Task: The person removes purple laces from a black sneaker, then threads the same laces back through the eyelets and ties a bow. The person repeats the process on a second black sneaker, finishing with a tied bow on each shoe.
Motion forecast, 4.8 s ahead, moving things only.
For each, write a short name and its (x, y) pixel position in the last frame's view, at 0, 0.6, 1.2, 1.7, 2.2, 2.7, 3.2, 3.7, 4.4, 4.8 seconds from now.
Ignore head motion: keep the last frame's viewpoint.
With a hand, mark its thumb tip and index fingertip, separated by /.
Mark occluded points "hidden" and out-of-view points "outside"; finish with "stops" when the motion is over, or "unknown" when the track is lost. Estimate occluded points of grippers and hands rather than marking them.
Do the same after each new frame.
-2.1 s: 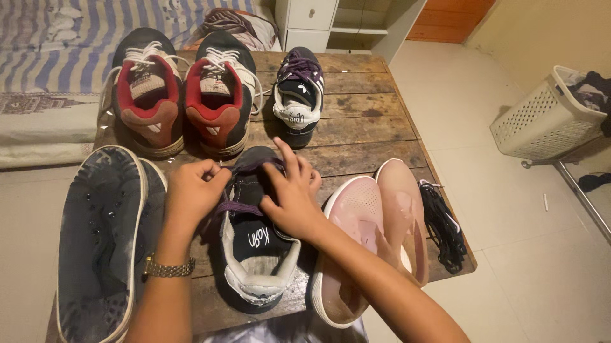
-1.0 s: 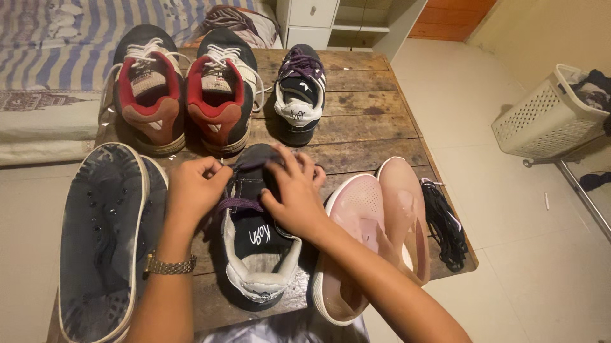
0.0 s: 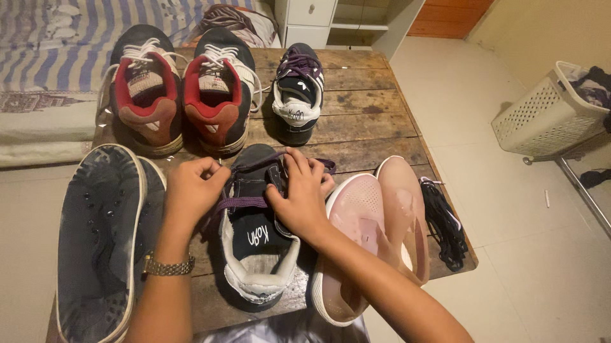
black sneaker with Korn tongue: (257, 232) (257, 231) (253, 237) (255, 263) stops
purple shoelace: (243, 201) (238, 205) (238, 201) (256, 189) (264, 183) (230, 64) (261, 81) (304, 62) (228, 91) (216, 65)
left hand: (225, 170)/(219, 177) (228, 170)/(221, 178) (228, 168)/(221, 175) (268, 164)/(259, 153) (264, 132)/(260, 148) (119, 31)/(116, 57) (238, 46)/(263, 23) (267, 48)/(250, 72) outside outside
right hand: (269, 191)/(288, 156) (258, 203)/(254, 173) (255, 188)/(275, 143) (283, 169)/(266, 141) (368, 72)/(390, 22) (421, 112)/(438, 87) (327, 121)/(341, 76) (343, 74)/(339, 76) (211, 129)/(205, 106) (280, 112)/(277, 116)

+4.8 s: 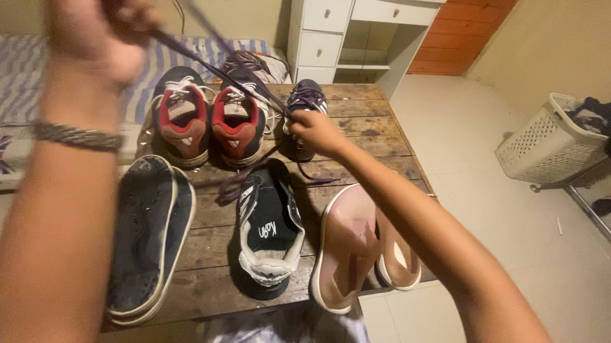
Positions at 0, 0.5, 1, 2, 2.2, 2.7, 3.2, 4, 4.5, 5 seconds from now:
purple shoelace: (243, 88) (249, 87) (290, 91) (271, 114) (268, 133) (279, 128) (278, 151) (289, 141) (291, 144) (295, 136)
left hand: outside/(101, 5) (124, 81)/(117, 92) (305, 118)/(307, 96) (235, 71)/(254, 73) (240, 74)/(242, 79) (277, 83)/(273, 84) (225, 83)/(248, 112) (239, 108)/(256, 126) (271, 118)/(278, 129) (291, 96)/(268, 110)
right hand: (292, 126)/(290, 130) (334, 84)/(341, 83) (297, 79)/(295, 71) (298, 158)/(293, 158) (325, 123)/(322, 114) (286, 158)/(279, 146) (287, 167)/(290, 163) (298, 147)/(293, 148) (298, 149)/(293, 147) (290, 160)/(295, 122)

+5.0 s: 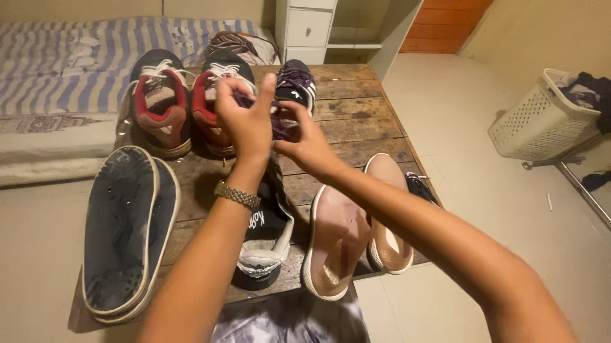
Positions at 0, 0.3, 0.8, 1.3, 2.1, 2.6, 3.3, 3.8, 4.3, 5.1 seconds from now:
black sneaker with Korn tongue: (265, 227) (265, 227) (265, 227) (265, 227) (265, 227) (265, 227) (265, 227) (265, 227) (264, 208) (267, 205)
purple shoelace: (277, 119) (290, 103) (314, 125) (299, 129) (299, 113) (332, 144) (413, 183) stops
left hand: (270, 74)/(246, 91) (278, 82)/(262, 101) (259, 97)/(252, 86) (221, 92)/(239, 98) (298, 96)/(297, 96) (333, 146)/(332, 143) (320, 139)/(330, 127) (271, 143)/(272, 135) (254, 193)/(252, 175) (243, 199)/(244, 176)
right hand: (273, 145)/(278, 104) (261, 140)/(255, 109) (266, 138)/(265, 129) (269, 136)/(267, 134) (317, 134)/(322, 141) (328, 161)/(341, 160) (357, 149)/(358, 147) (359, 138)/(360, 135) (276, 210)/(279, 182) (290, 196)/(285, 184)

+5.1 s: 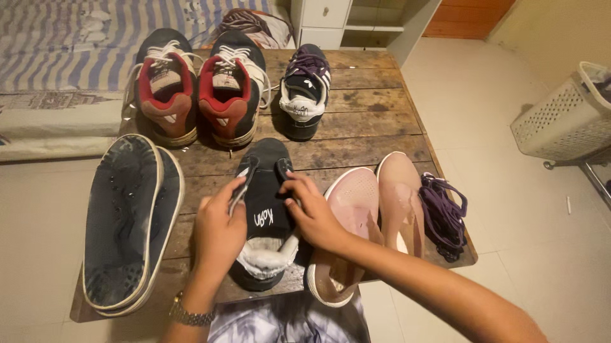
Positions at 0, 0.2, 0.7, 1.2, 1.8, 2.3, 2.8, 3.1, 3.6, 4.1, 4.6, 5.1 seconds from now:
black sneaker with Korn tongue: (264, 215) (275, 209) (349, 135) (339, 126) (343, 122) stops
black sneaker with trefoil tongue: (305, 91) (305, 91) (305, 91) (305, 91) (305, 91) (269, 99) (258, 153) (254, 204) (244, 227) (232, 195) (229, 186) (245, 170)
purple shoelace: (307, 65) (307, 65) (307, 65) (307, 65) (307, 65) (307, 65) (307, 65) (307, 65) (253, 180) (247, 168) (246, 166) (255, 153)
left hand: (239, 206)/(240, 182) (246, 184)/(247, 162) (310, 184)/(306, 172) (341, 265)/(336, 216) (345, 238)/(333, 213) (263, 184)/(250, 158) (244, 174)/(230, 144) (227, 175)/(231, 152) (245, 183)/(241, 175) (231, 178)/(228, 164) (173, 158)/(173, 155) (246, 181)/(243, 171)
right hand: (290, 202)/(285, 190) (309, 190)/(301, 178) (391, 116)/(382, 105) (364, 117)/(372, 102) (283, 146)/(285, 112) (286, 130)/(284, 111) (262, 184)/(262, 164) (257, 253)/(244, 222) (259, 195)/(266, 168) (266, 193)/(268, 175) (300, 170)/(297, 160) (291, 176)/(292, 167)

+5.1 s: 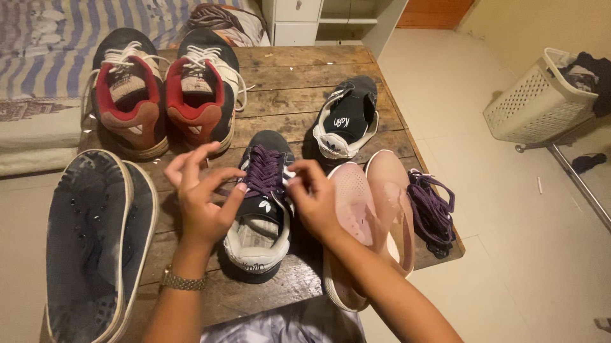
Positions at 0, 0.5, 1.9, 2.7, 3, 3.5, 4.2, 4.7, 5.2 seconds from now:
left hand: (243, 187)/(240, 176) (258, 206)/(256, 197) (255, 198)/(254, 190) (177, 168)/(166, 167) (234, 188)/(221, 182) (238, 197)/(222, 202) (235, 194)/(222, 197) (228, 188)/(218, 193) (255, 196)/(256, 176)
right hand: (291, 180)/(291, 170) (275, 204)/(281, 183) (283, 194)/(282, 195) (282, 200)/(267, 177) (260, 208)/(253, 193) (274, 190)/(275, 183) (255, 202)/(253, 191) (299, 169)/(300, 171) (296, 176)/(294, 164)

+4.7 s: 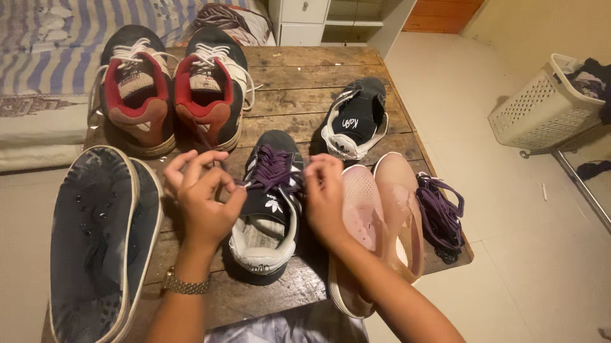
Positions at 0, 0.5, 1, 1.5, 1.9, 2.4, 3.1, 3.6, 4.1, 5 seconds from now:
left hand: (239, 187)/(229, 192) (266, 196)/(267, 176) (269, 186)/(262, 181) (245, 172)/(244, 151) (272, 188)/(271, 179) (261, 181)/(260, 176) (177, 135)/(176, 141) (207, 157)/(199, 142) (244, 195)/(231, 186) (246, 200)/(232, 195)
right hand: (309, 170)/(309, 172) (306, 177)/(305, 165) (290, 194)/(289, 174) (297, 191)/(296, 171) (293, 196)/(293, 174) (294, 191)/(299, 200) (295, 195)/(305, 206) (281, 206)/(262, 186) (277, 190)/(278, 183) (268, 193)/(267, 186)

